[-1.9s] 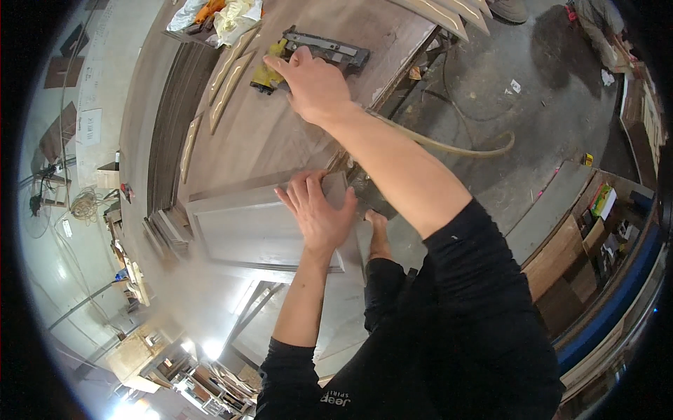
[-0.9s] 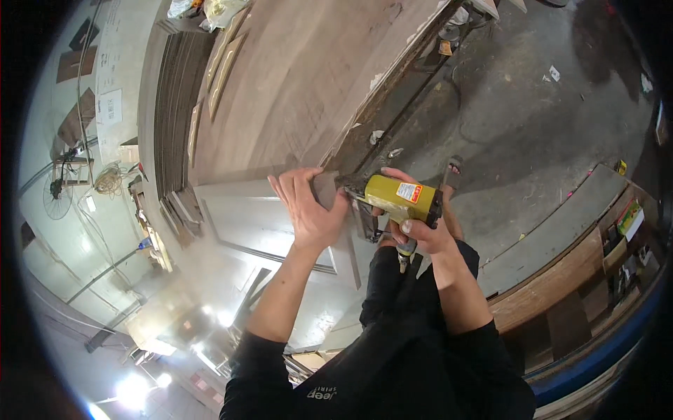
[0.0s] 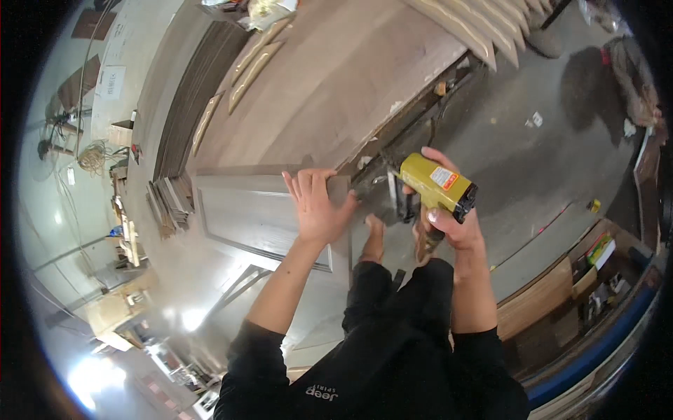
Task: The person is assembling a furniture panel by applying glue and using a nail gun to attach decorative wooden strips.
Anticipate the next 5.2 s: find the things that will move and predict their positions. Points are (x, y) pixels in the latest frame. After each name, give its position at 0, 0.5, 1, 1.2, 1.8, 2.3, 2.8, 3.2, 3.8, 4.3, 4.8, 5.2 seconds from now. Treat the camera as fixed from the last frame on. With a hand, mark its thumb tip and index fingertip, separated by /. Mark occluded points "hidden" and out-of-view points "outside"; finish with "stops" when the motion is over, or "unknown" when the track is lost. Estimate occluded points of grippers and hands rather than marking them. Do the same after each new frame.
yellow pneumatic nail gun: (428, 189) (356, 64) (337, 63) (337, 63) (337, 63) (337, 63) (337, 63) (337, 63) (337, 63) (337, 63) (337, 63) (339, 55)
framed wooden cabinet door panel: (265, 223) (258, 221) (274, 235) (285, 239) (273, 237) (253, 212) (268, 205) (263, 209) (261, 208) (255, 211) stops
left hand: (347, 192)/(331, 168) (314, 263)/(283, 257) (325, 292)/(304, 279) (294, 298)/(285, 281) (265, 309)/(262, 300) (223, 265)/(220, 260) (230, 245)/(224, 242) (225, 224)/(211, 210) (323, 184)/(324, 174) (319, 180)/(321, 172) (327, 209)/(326, 174) (329, 207)/(329, 175)
right hand: (424, 214)/(422, 153) (326, 97)/(305, 52) (329, 218)/(336, 201) (321, 253)/(326, 238) (288, 251)/(293, 249) (304, 186)/(314, 173) (323, 184)/(322, 158) (336, 201)/(365, 180) (312, 216)/(345, 204) (306, 219)/(337, 202) (373, 143)/(383, 117) (327, 81)/(301, 47)

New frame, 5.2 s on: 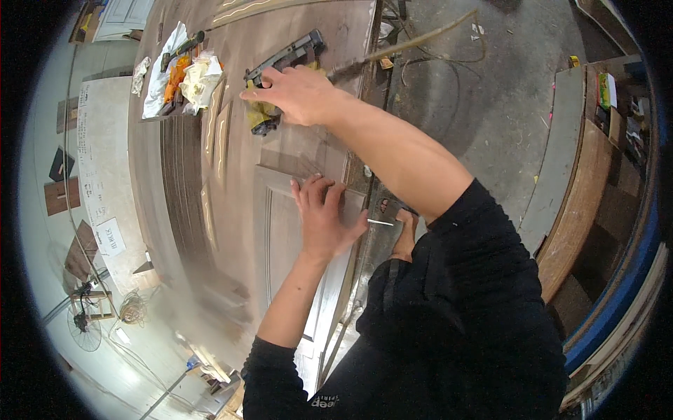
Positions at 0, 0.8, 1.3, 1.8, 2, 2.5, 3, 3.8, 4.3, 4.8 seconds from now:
yellow pneumatic nail gun: (282, 80) (402, 228) (397, 229) (398, 229) (401, 230) (336, 101) (293, 59) (293, 59) (293, 59) (292, 52)
framed wooden cabinet door panel: (301, 262) (301, 262) (301, 262) (301, 262) (301, 262) (301, 262) (307, 269) (317, 272) stops
left hand: (362, 213)/(343, 185) (351, 209)/(337, 184) (349, 209)/(336, 183) (352, 211)/(338, 185) (353, 211)/(339, 185) (336, 232)/(304, 212) (295, 316)/(288, 321) (290, 253)/(269, 252) (344, 187)/(326, 183) (370, 175)/(333, 174)
right hand: (287, 108)/(247, 93) (410, 246)/(405, 196) (401, 249)/(396, 201) (402, 249)/(397, 201) (405, 248)/(403, 198) (345, 127)/(310, 65) (310, 161)/(285, 136) (386, 180)/(371, 151) (373, 194)/(355, 169) (292, 83)/(267, 63)

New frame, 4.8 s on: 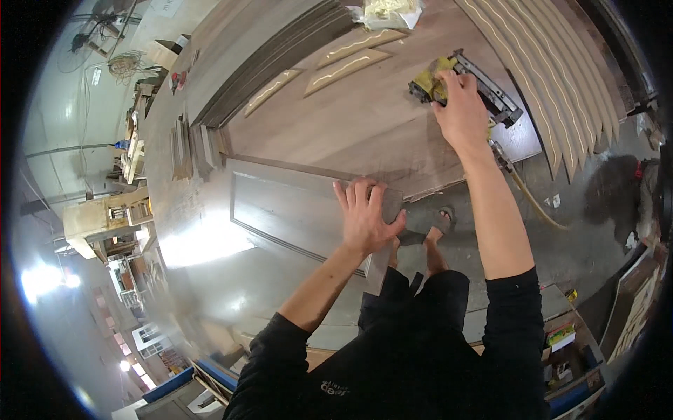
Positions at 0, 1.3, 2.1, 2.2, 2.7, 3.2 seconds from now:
yellow pneumatic nail gun: (465, 94) (429, 230) (469, 177) (440, 136) (441, 96) (441, 96)
left hand: (400, 212)/(383, 184) (380, 217)/(373, 188) (371, 216)/(355, 188) (342, 225)/(316, 204) (328, 254)/(340, 249) (241, 196)/(240, 194)
right hand: (438, 107)/(444, 75) (435, 243)/(425, 207) (454, 202)/(469, 140) (439, 162)/(447, 101) (426, 187)/(442, 158) (415, 153)/(430, 136)

